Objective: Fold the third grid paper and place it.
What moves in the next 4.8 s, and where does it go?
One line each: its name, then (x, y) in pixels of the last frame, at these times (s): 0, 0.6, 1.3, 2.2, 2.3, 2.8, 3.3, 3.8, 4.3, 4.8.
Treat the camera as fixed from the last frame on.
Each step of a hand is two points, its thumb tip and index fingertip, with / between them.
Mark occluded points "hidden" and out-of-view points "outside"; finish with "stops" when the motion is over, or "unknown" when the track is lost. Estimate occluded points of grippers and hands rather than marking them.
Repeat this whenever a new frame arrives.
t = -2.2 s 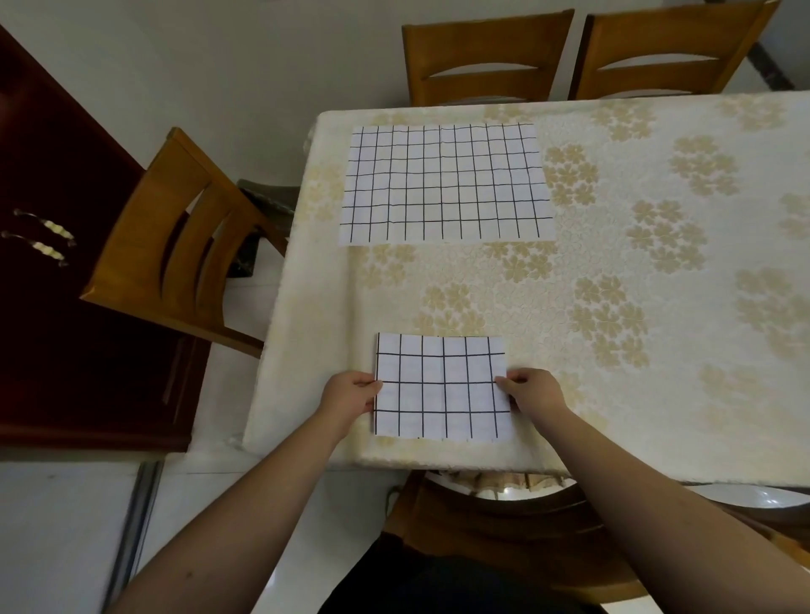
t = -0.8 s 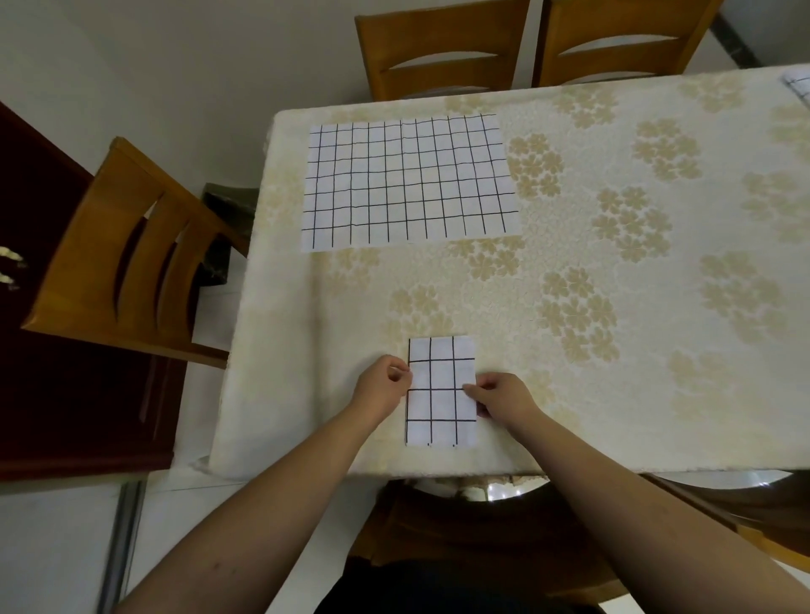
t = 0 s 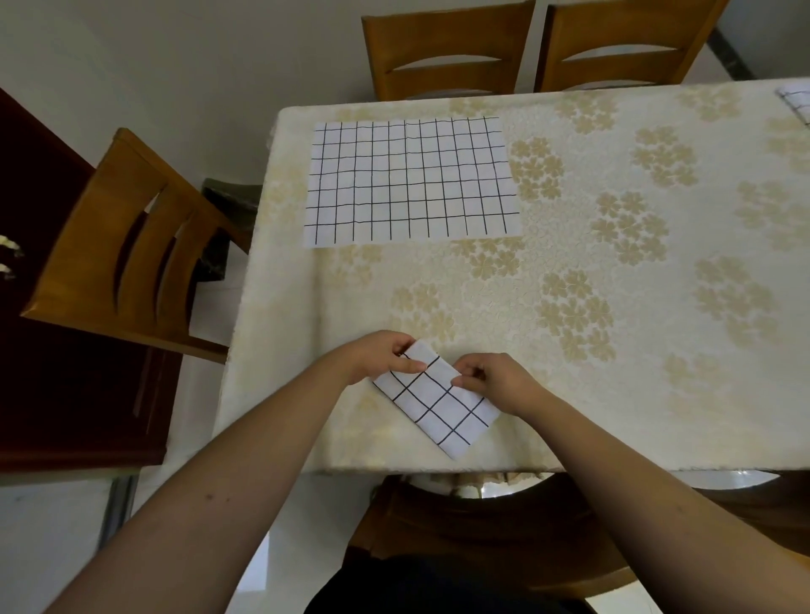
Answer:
white grid-patterned sheet: (437, 399) (435, 385) (430, 378) (418, 378) (420, 379) (431, 380) (428, 378) (427, 371) (431, 371) (443, 382)
left hand: (425, 367)/(427, 355) (392, 346)/(393, 347) (384, 354)/(389, 337) (403, 391)/(398, 348) (402, 388)/(395, 345) (377, 370)/(367, 354) (387, 362)/(379, 373) (396, 360)/(391, 354) (391, 368)/(389, 352) (391, 362)/(393, 364)
right hand: (452, 381)/(455, 383) (472, 371)/(478, 374) (472, 367)/(475, 351) (427, 392)/(444, 357) (437, 389)/(456, 354) (484, 385)/(496, 367) (466, 380)/(485, 379) (481, 373)/(478, 398) (479, 352)/(464, 365) (486, 373)/(486, 381)

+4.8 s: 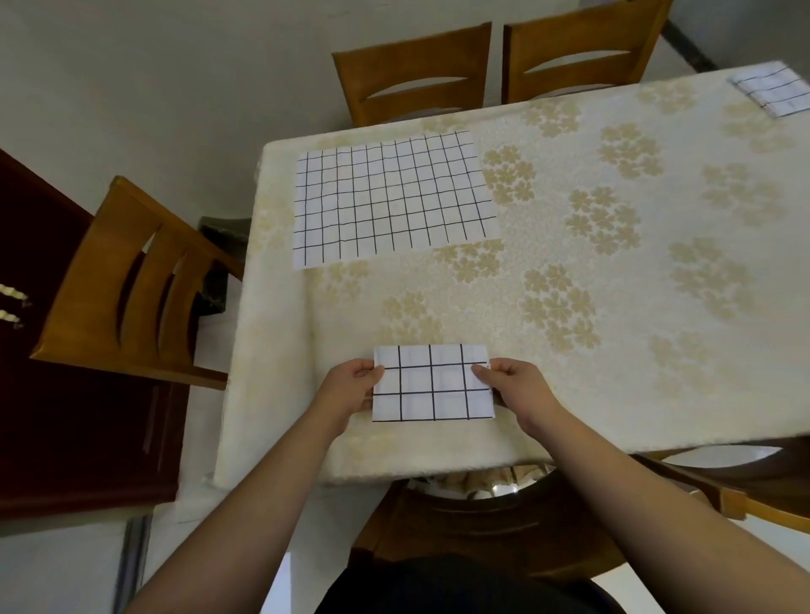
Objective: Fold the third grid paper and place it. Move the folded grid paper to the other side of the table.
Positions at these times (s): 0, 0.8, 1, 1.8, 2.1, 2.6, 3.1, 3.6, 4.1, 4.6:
white grid-patterned sheet: (433, 382) (466, 452) (520, 504) outside outside outside outside outside outside outside
left hand: (382, 369)/(385, 370) (419, 403)/(423, 409) (472, 439)/(474, 445) outside outside outside outside outside outside outside
right hand: (474, 369)/(474, 377) (518, 465)/(523, 477) (589, 541)/(583, 535) outside outside outside outside outside outside outside

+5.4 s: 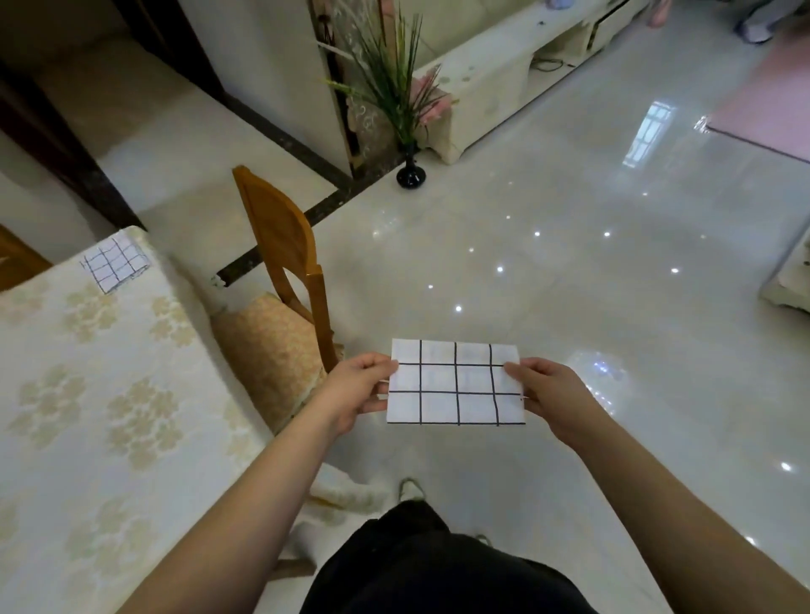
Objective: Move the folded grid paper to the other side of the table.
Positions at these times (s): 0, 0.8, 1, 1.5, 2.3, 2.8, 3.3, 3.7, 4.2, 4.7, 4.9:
white grid-patterned sheet: (456, 382) (403, 222) (397, 205) (398, 161) (312, 124) (270, 110) (222, 119) (174, 158) (135, 188) (112, 214) (107, 219)
left hand: (397, 364)/(401, 368) (354, 213)/(356, 215) (350, 200)/(355, 206) (358, 163)/(361, 169) (276, 128)/(281, 133) (240, 118)/(245, 121) (198, 130)/(205, 135) (158, 174)/(167, 181) (133, 207)/(137, 208) (115, 230)/(122, 235) (110, 233)/(116, 237)
right hand: (508, 367)/(504, 372) (440, 209)/(439, 214) (430, 187)/(429, 194) (421, 142)/(421, 148) (331, 108)/(331, 111) (277, 94)/(278, 98) (216, 98)/(221, 113) (163, 142)/(165, 147) (114, 175)/(117, 180) (85, 205)/(91, 210) (80, 212)/(86, 217)

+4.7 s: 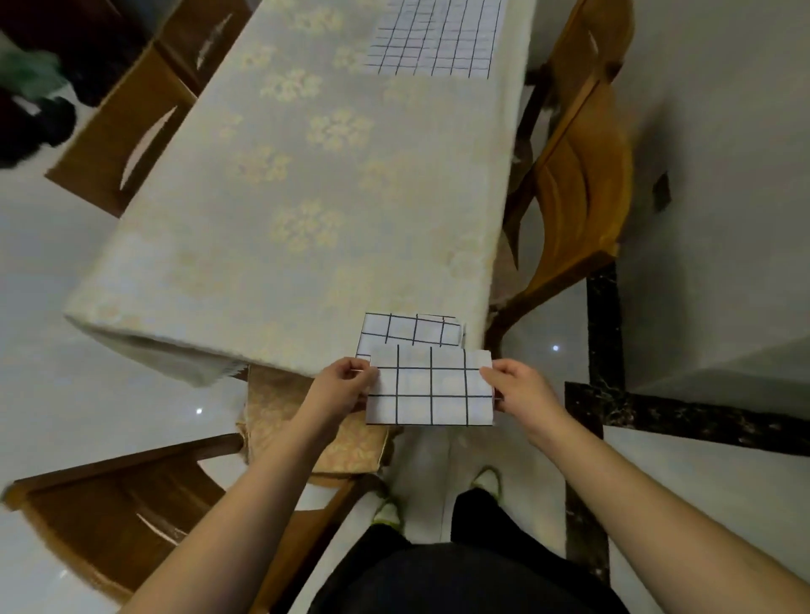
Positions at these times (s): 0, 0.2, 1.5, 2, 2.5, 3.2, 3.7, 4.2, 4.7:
white grid-patterned sheet: (430, 386) (426, 378) (416, 357) (414, 357) (413, 364) (414, 365) (415, 359) (402, 344) (402, 344)
left hand: (376, 370)/(375, 372) (376, 362)/(377, 364) (365, 328)/(360, 322) (372, 326)/(372, 309) (395, 352)/(395, 320) (391, 354)/(382, 316) (391, 347)/(377, 312) (374, 352)/(369, 340) (337, 448)/(309, 415)
right hand: (482, 368)/(475, 369) (480, 356)/(475, 357) (453, 334)/(456, 338) (439, 313)/(443, 311) (408, 348)/(422, 329) (414, 345)/(434, 327) (408, 346)/(427, 310) (420, 354)/(423, 329) (378, 443)/(382, 415)

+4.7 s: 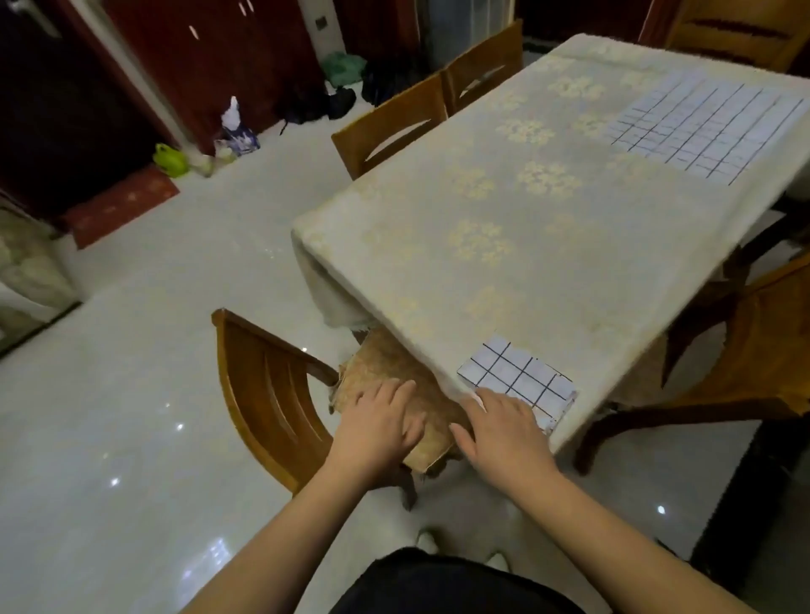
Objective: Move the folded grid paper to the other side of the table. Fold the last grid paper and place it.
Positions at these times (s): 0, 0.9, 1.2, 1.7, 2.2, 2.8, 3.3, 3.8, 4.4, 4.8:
left hand: (424, 410)/(415, 374) (38, 582)/(41, 552) outside/(6, 537) outside outside/(4, 362) (45, 265)/(60, 265) (112, 183)/(121, 180) (167, 142)/(176, 134) (250, 84)/(262, 80) (302, 62)/(312, 61)
right hand: (455, 428)/(467, 413) (45, 554)/(71, 503) (16, 544)/(39, 498) outside/(39, 400) (46, 351)/(84, 342) (70, 266)/(99, 266) (139, 189)/(163, 195) (191, 139)/(206, 137) (268, 99)/(283, 102) (325, 73)/(336, 74)

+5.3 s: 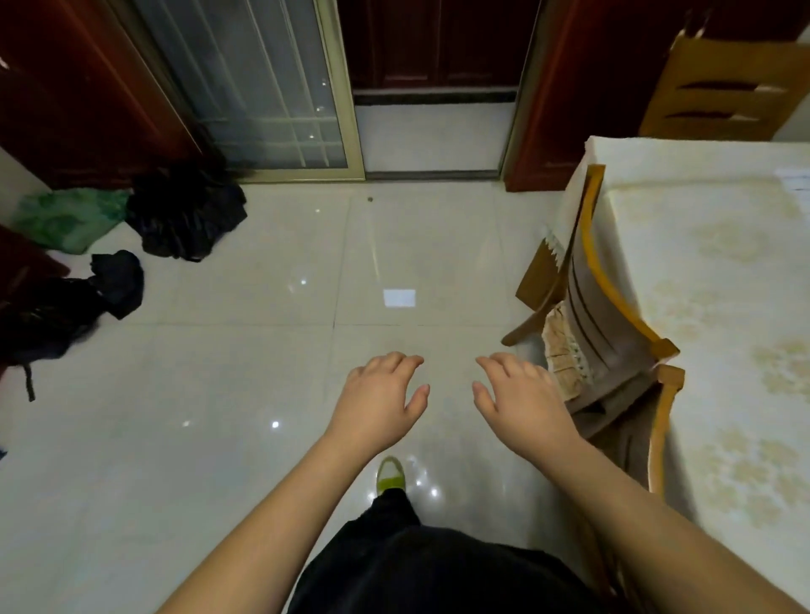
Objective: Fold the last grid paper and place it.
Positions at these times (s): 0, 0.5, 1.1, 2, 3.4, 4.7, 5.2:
white grid-patterned sheet: (797, 187) (797, 187) (797, 187) (797, 187) outside (806, 177) (743, 172)
left hand: (426, 382)/(420, 353) (453, 231)/(455, 216) (524, 129)/(525, 123) (597, 62)/(612, 63) (769, 154)/(786, 166) (658, 161)/(668, 178) (606, 156)/(614, 174)
right hand: (476, 381)/(479, 356) (484, 238)/(492, 241) (553, 122)/(554, 136) (613, 73)/(628, 81) (760, 142)/(767, 160) (710, 157)/(725, 172) (666, 164)/(683, 176)

